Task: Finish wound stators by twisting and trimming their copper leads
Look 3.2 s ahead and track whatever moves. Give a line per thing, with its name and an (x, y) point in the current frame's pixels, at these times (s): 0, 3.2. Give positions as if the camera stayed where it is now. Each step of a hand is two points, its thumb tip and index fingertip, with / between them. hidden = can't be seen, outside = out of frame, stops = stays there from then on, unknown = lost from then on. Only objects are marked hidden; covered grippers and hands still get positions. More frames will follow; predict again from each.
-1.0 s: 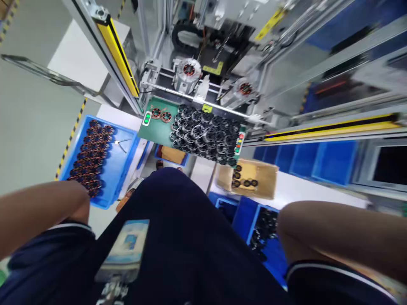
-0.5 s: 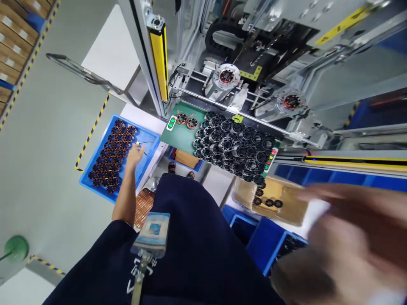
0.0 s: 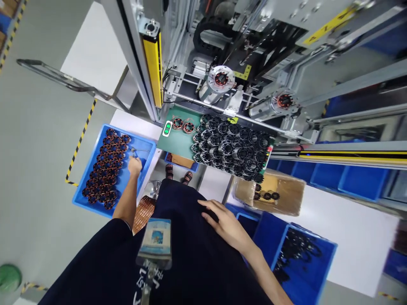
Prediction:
small blue-handled wire cutters: (134, 154) (307, 97)
left hand: (145, 157)/(139, 156) (162, 144)/(161, 148)
right hand: (203, 212)/(196, 204) (301, 103)/(294, 102)

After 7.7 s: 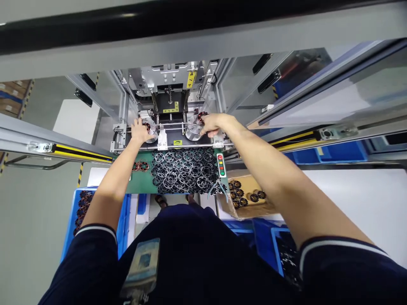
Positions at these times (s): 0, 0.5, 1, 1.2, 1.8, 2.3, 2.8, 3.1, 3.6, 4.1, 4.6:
copper-wound stator: (146, 127) (140, 122) (131, 187) (132, 210) (136, 182) (137, 176) (135, 180) stops
copper-wound stator: (202, 119) (217, 204) (161, 200) (140, 194) (145, 179) stops
unwound steel stator core: hidden hidden hidden hidden hidden hidden (183, 176) (197, 192) (201, 212) (189, 221) (205, 157)
unwound steel stator core: hidden hidden hidden hidden hidden hidden (167, 177) (164, 182) (167, 222) (169, 232) (158, 213)
left hand: (159, 134)/(147, 130) (154, 125)/(140, 125) (139, 189)/(134, 191) (141, 211)/(140, 208) (141, 186)/(138, 182) (153, 183)/(147, 177) (174, 182)/(172, 180) (168, 187)/(165, 187) (185, 232)/(172, 204) (194, 247)/(185, 208) (174, 212)/(169, 199)
right hand: (192, 125)/(197, 122) (212, 208)/(204, 209) (159, 209)/(163, 210) (139, 202)/(143, 195) (160, 207)/(162, 199) (190, 203)/(190, 196) (183, 183)/(179, 171) (190, 209)/(193, 182) (206, 222)/(193, 195) (197, 232)/(185, 216) (199, 170)/(202, 151)

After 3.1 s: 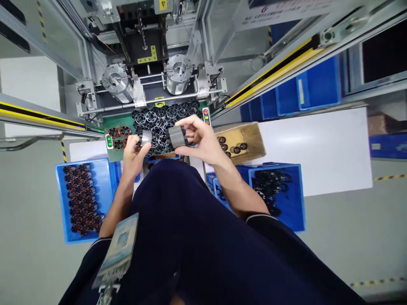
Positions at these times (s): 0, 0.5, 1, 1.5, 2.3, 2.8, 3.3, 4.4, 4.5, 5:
unwound steel stator core: (177, 136) (174, 152) (158, 164) (183, 100) (181, 68) (180, 67) (180, 73) (178, 76) stops
unwound steel stator core: (145, 138) (146, 163) (150, 169) (141, 163) (142, 184) (141, 182) (133, 185) (150, 152) (149, 151) (149, 164)
left hand: (150, 142)/(147, 144) (162, 170)/(148, 149) (171, 179)/(161, 148) (155, 160)/(149, 149) (136, 172)/(137, 171) (131, 169)/(138, 168) (117, 170)/(130, 170) (120, 144)/(141, 140) (120, 148)/(142, 144) (134, 164)/(143, 147)
right hand: (170, 153)/(173, 128) (178, 146)/(169, 131) (169, 159)/(162, 155) (178, 110)/(182, 92) (179, 79)/(177, 66) (177, 80)/(176, 67) (177, 93)/(177, 68) (138, 170)/(129, 155) (139, 167)/(128, 154) (139, 179)/(140, 162)

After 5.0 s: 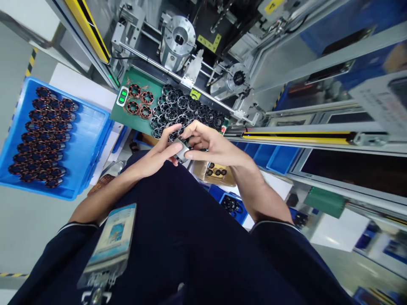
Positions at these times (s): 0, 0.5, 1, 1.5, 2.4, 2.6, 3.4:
unwound steel stator core: (181, 147) (191, 30) (185, 33) (185, 33) (179, 37) (180, 35) (182, 28)
left hand: (185, 142)/(184, 126) (133, 97)/(134, 101) (123, 102)/(125, 108) (114, 112)/(128, 112) (124, 107)/(118, 111) unknown
right hand: (182, 160)/(182, 141) (179, 46)/(189, 24) (183, 48)/(182, 28) (183, 50)/(181, 31) (171, 53)/(179, 27) (165, 51)/(175, 32) (224, 84)/(236, 71)

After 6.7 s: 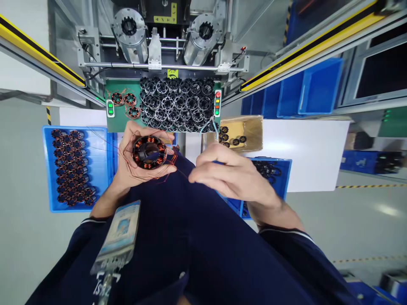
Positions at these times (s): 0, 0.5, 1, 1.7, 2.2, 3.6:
copper-wound stator: (149, 152) (152, 133) (173, 147) (167, 145) (180, 169) (165, 171)
left hand: (177, 182)/(159, 139) (166, 128)/(152, 124) (188, 171)/(172, 131) (165, 146)/(171, 139) (200, 189)/(188, 148) (197, 190)/(182, 154)
right hand: (193, 184)/(188, 181) (200, 178)/(196, 184) (195, 166)/(196, 157) (177, 187)/(180, 178) (208, 163)/(203, 157) (208, 169)/(207, 169)

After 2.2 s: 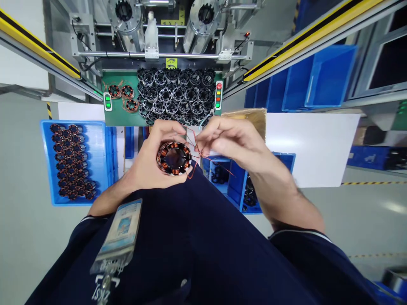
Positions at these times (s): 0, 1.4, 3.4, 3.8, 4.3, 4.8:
copper-wound stator: (174, 158) (156, 159) (173, 171) (177, 160) (123, 165) (86, 175)
left hand: (194, 179)/(182, 136) (190, 179)/(173, 139) (198, 170)/(191, 169) (189, 166)/(187, 161) (137, 185)/(133, 166) (82, 173)/(93, 168)
right hand: (201, 150)/(198, 145) (202, 157)/(200, 156) (190, 159)/(205, 167) (199, 176)/(200, 176) (160, 159)/(172, 160) (130, 115)/(133, 112)

